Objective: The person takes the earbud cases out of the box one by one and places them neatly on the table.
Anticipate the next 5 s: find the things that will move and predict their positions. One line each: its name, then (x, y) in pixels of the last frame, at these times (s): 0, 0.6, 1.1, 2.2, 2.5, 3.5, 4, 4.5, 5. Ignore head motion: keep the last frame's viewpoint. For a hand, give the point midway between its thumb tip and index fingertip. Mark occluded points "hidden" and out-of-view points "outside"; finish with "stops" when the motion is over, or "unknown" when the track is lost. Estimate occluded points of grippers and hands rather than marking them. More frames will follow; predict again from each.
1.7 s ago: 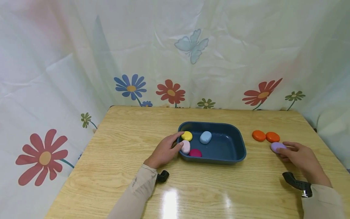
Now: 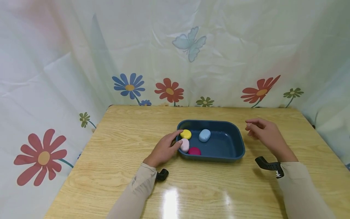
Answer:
yellow earbud case: (185, 134) (185, 134) (185, 134) (185, 134) (185, 134) (185, 135) (185, 134) (190, 130) (196, 125)
right hand: (255, 123) (233, 119) (216, 128) (194, 130) (193, 133) (192, 136) (193, 136) (197, 131) (204, 126)

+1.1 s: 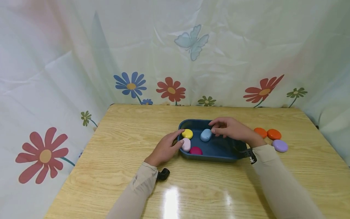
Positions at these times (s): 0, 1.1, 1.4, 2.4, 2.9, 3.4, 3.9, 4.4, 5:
yellow earbud case: (187, 133) (187, 133) (186, 134) (186, 135) (187, 133) (192, 130) (198, 124) (208, 124) (219, 123)
right hand: (218, 128) (196, 130) (195, 133) (193, 136) (195, 135) (199, 131) (205, 126) (215, 124) (227, 123)

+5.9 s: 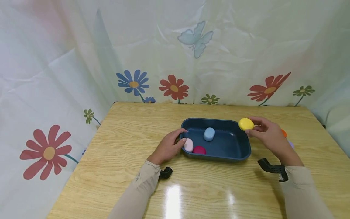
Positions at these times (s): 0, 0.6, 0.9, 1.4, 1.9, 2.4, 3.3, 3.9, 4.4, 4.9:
yellow earbud case: (246, 124) (259, 128) (265, 131) (270, 138) (268, 141) (269, 142) stops
right hand: (255, 124) (267, 128) (274, 129) (278, 135) (276, 138) (277, 139) (262, 127) (241, 122) (228, 123) (218, 129)

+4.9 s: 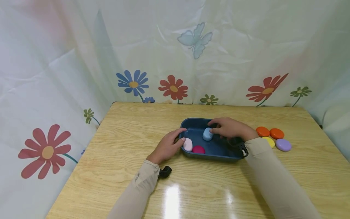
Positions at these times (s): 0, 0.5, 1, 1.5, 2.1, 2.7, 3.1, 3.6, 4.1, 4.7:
light blue earbud case: (208, 134) (207, 135) (207, 140) (207, 140) (206, 131) (214, 129) (221, 131) (230, 132) (243, 131) (261, 134)
right hand: (217, 129) (212, 132) (210, 136) (210, 136) (210, 127) (219, 125) (228, 128) (238, 128) (253, 127) (271, 130)

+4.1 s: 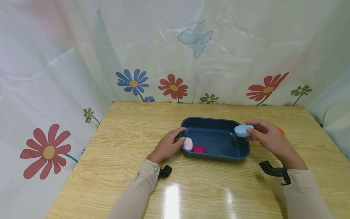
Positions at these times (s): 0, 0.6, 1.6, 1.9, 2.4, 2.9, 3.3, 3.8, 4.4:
light blue earbud case: (244, 130) (261, 133) (284, 145) (286, 151) (288, 154) (290, 154) stops
right hand: (253, 127) (272, 130) (293, 140) (297, 145) (300, 148) (302, 147) (304, 147) (310, 142) (283, 134)

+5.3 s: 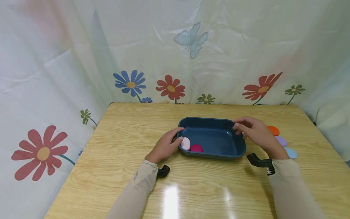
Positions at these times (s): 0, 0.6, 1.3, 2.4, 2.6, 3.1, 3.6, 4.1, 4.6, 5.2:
pale pink earbud case: (185, 144) (185, 144) (185, 144) (186, 144) (186, 143) (187, 140) (193, 132) (200, 126) (209, 124) (220, 127)
right hand: (241, 123) (217, 125) (199, 134) (193, 143) (193, 142) (193, 138) (198, 131) (206, 123) (214, 120) (226, 121)

